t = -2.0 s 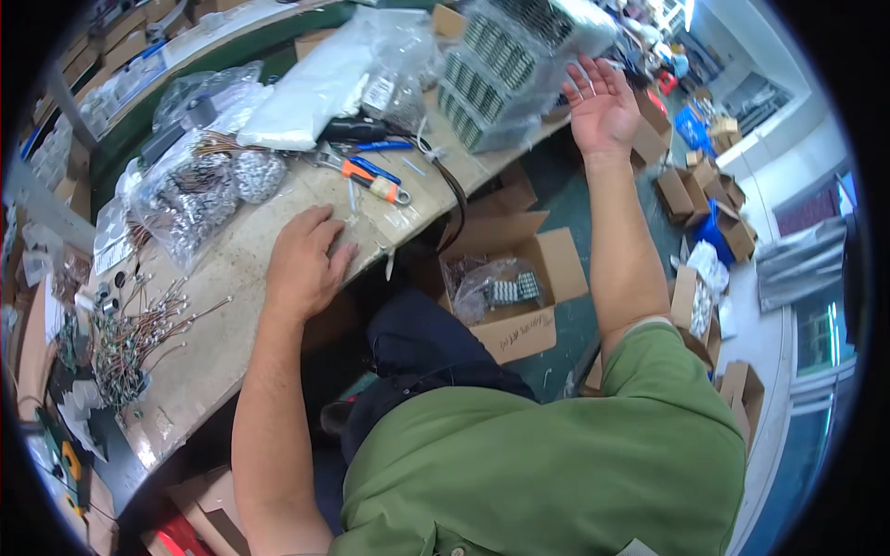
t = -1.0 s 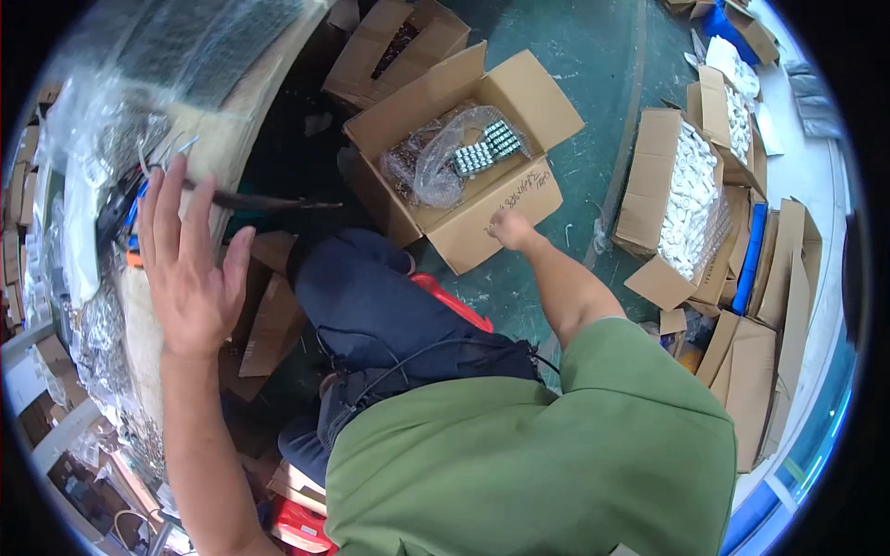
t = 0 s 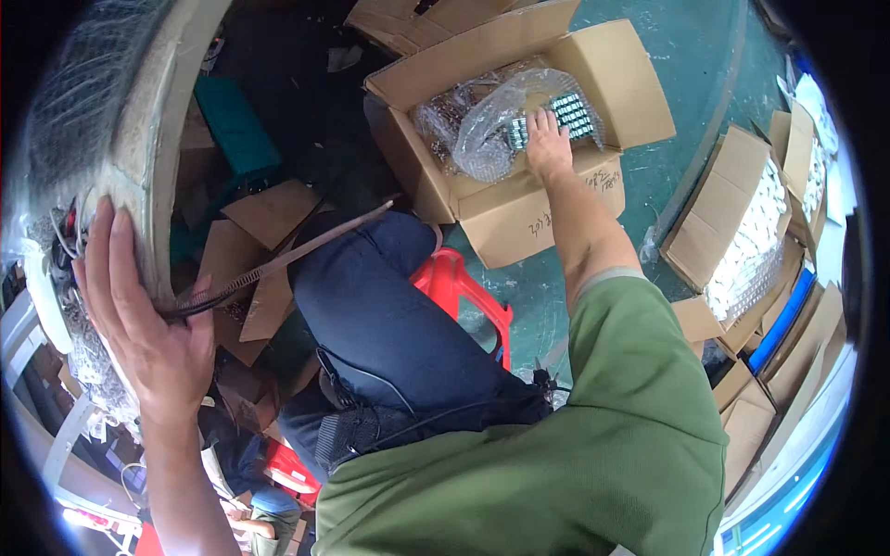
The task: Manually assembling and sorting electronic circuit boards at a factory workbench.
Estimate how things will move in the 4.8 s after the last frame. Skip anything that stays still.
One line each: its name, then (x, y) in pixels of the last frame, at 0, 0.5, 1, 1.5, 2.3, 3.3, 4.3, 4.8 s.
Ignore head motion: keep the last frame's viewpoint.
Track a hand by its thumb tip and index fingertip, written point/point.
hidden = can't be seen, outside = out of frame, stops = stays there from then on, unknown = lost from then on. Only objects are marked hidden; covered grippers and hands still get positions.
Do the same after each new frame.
wrapped stack of green circuit boards: (528, 132) (527, 135) (557, 147) (589, 204) (298, 443) (306, 443) (312, 433) (312, 434)
left hand: (180, 275)/(132, 207) (192, 276)/(123, 215) (180, 271)/(128, 210) (188, 269)/(131, 200) (284, 423)/(285, 356) (323, 437)/(297, 367) (294, 405)/(293, 367) (297, 410)/(293, 369)
right hand: (534, 136)/(534, 122) (529, 133)/(528, 123) (573, 163)/(579, 148) (624, 213)/(607, 188) (327, 426)/(330, 371) (311, 402)/(308, 370) (300, 397)/(304, 367) (299, 396)/(307, 362)

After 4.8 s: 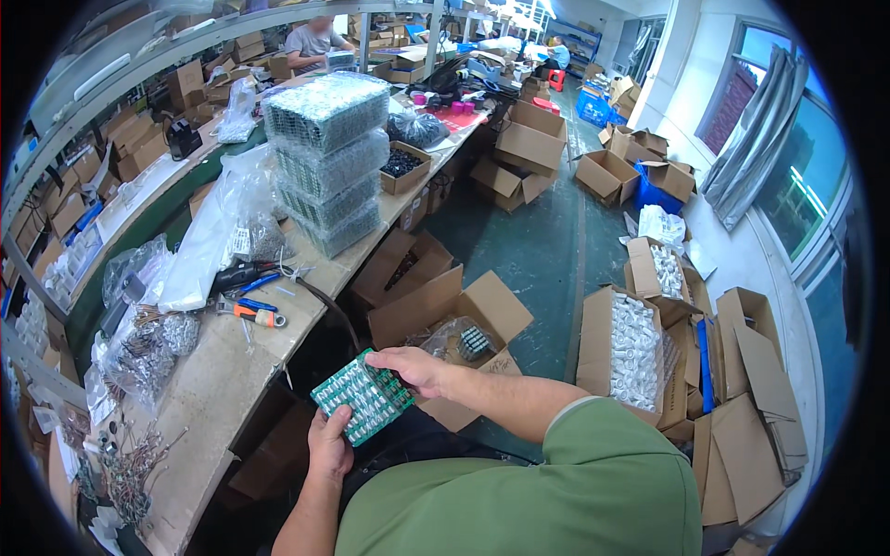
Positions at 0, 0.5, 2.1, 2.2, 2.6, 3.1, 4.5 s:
wrapped stack of green circuit boards: (363, 398) (363, 393) (228, 461) (223, 468) (238, 459) (178, 396) (193, 398)
left hand: (345, 410)/(342, 398) (347, 404)/(344, 393) (222, 492)/(222, 454) (219, 495)/(217, 457) (231, 488)/(225, 458) (193, 407)/(160, 401) (209, 434)/(177, 412)
right hand: (370, 358)/(364, 370) (365, 363)/(359, 366) (420, 103)/(398, 105) (392, 143)/(368, 149) (397, 188)/(387, 194) (410, 221)/(395, 225) (360, 413)/(370, 410)

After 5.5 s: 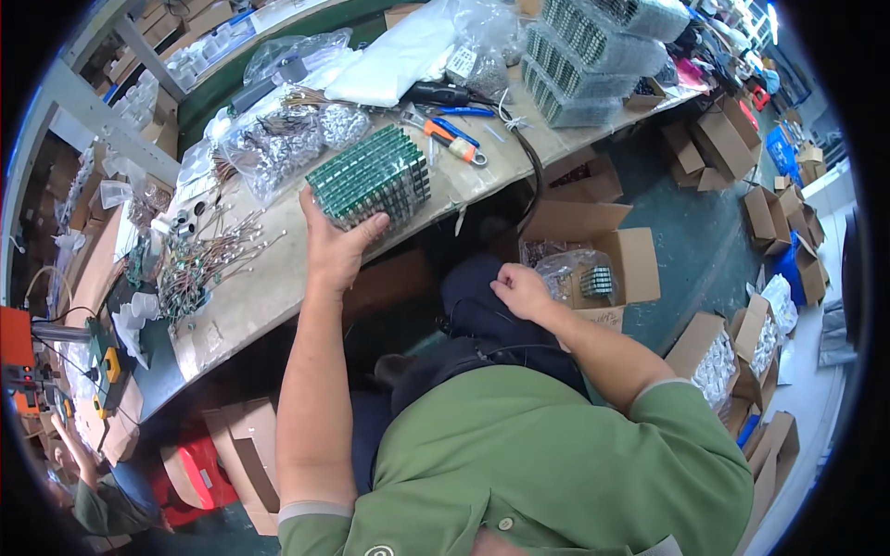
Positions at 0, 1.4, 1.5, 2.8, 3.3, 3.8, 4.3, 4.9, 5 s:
wrapped stack of green circuit boards: (369, 185) (375, 194) (375, 194) (399, 218) (481, 269) (482, 294) (480, 305) (468, 325) (467, 325)
right hand: (497, 288)/(505, 289) (414, 184)/(411, 151) (413, 185)/(410, 151) (433, 249)/(437, 192) (493, 297)/(505, 242) (510, 308)/(493, 255) (500, 335)/(501, 268) (496, 313)/(476, 281) (502, 302)/(473, 284)

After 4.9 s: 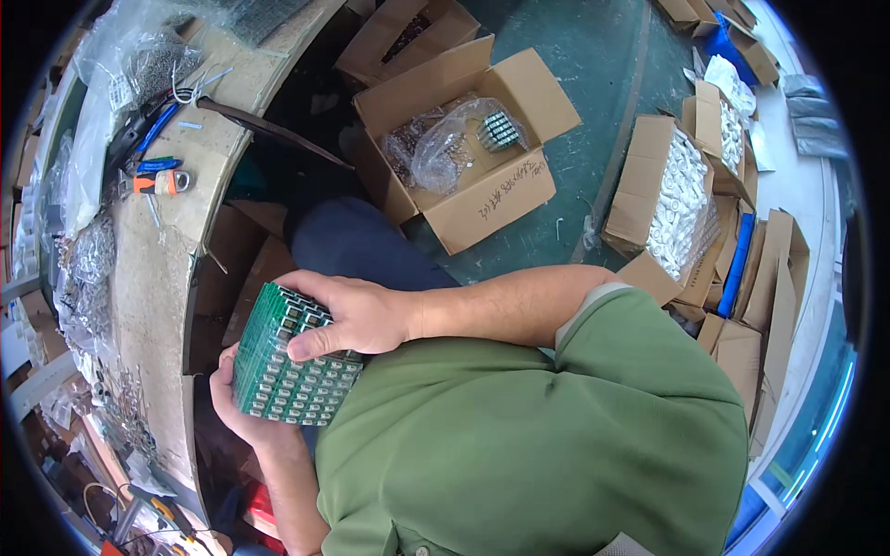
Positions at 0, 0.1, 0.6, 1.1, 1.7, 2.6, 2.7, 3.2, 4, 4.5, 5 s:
wrapped stack of green circuit boards: (295, 357) (295, 358) (255, 390) (269, 402) (257, 404) (108, 340) stops
left hand: (223, 369)/(242, 348) (223, 368)/(242, 348) (189, 406)/(202, 382) (180, 435)/(202, 380) (220, 468)/(206, 420) (104, 374)/(100, 351) (103, 376)/(99, 354) stops
right hand: (295, 352)/(280, 297) (292, 337)/(278, 304) (234, 377)/(227, 337) (246, 341)/(250, 364) (254, 387)/(239, 355) unknown

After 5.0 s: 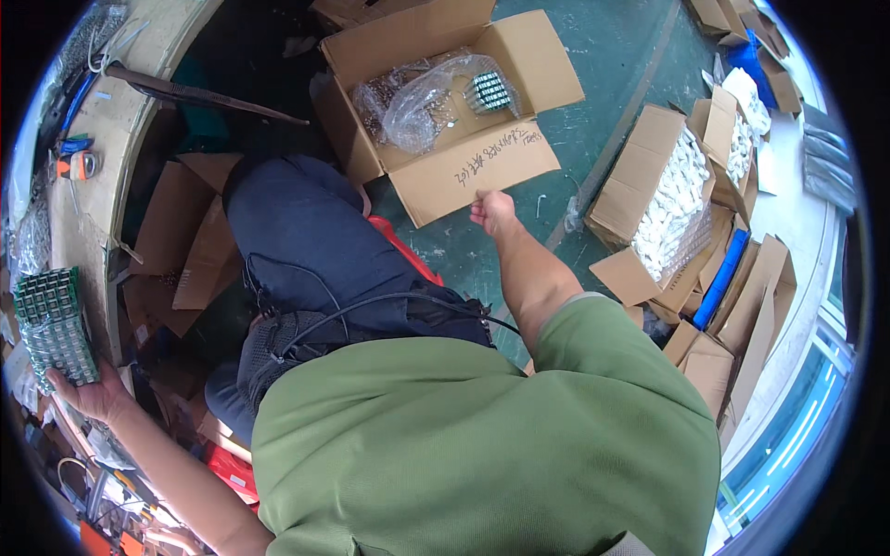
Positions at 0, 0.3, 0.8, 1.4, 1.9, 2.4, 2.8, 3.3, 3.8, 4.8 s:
wrapped stack of green circuit boards: (54, 329) (55, 331) (56, 331) (58, 327) (82, 304) (70, 304) (71, 305) (76, 305) (76, 303) (65, 348)
left hand: (54, 370)/(51, 346) (55, 372)/(52, 349) (55, 372)/(53, 348) (58, 370)/(55, 347) (78, 348)/(69, 324) (69, 334)/(59, 316) (71, 331)/(60, 314) (75, 334)/(62, 317) (78, 330)/(62, 316) (102, 357)/(59, 389)
right hand: (460, 220)/(467, 227) (459, 221)/(466, 227) (460, 222)/(466, 228) (461, 222)/(469, 228) (471, 233)/(473, 232) (461, 201)/(465, 197) (452, 197)/(457, 192) (446, 186)/(452, 184) (442, 168)/(450, 165) (53, 302)/(57, 294)

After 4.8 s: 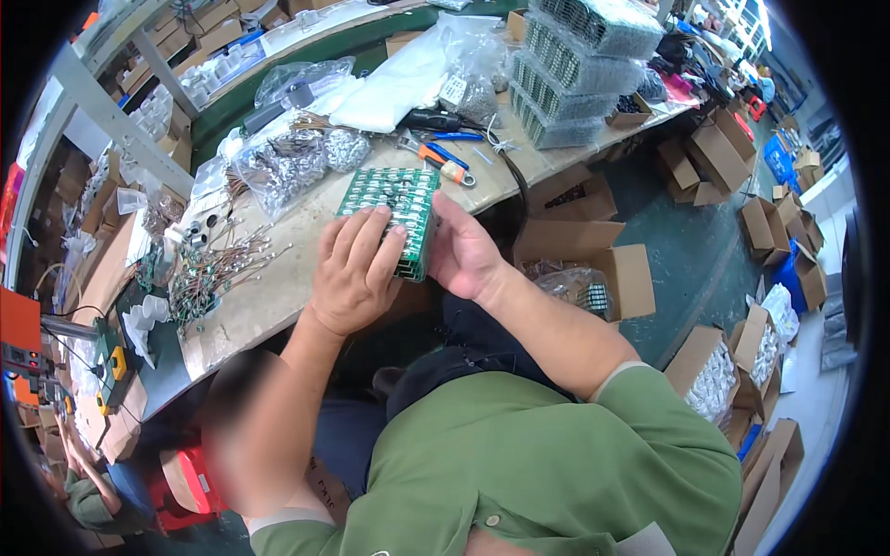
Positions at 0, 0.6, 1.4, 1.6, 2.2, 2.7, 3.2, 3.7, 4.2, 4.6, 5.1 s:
wrapped stack of green circuit boards: (389, 220) (386, 196) (338, 184) (337, 184) (337, 182) (338, 183) (342, 190) (314, 195) (482, 256) (555, 292) (568, 310)
left hand: (399, 256)/(400, 222) (365, 228)/(362, 196) (316, 209)/(323, 196) (317, 209)/(321, 197) (317, 207)/(325, 197) (320, 211)/(325, 197) (320, 220)/(324, 199) (291, 226)/(299, 201) (456, 266)/(465, 226) (504, 282)/(544, 258) (447, 220)/(461, 175)
right hand: (435, 198)/(403, 197) (416, 155)/(396, 145) (375, 181)/(368, 165) (374, 182)/(369, 166) (376, 178)/(372, 166) (378, 183)/(373, 165) (380, 189)/(373, 165) (355, 206)/(353, 166) (551, 263)/(506, 252) (573, 299)/(560, 282) (570, 311)/(584, 310)

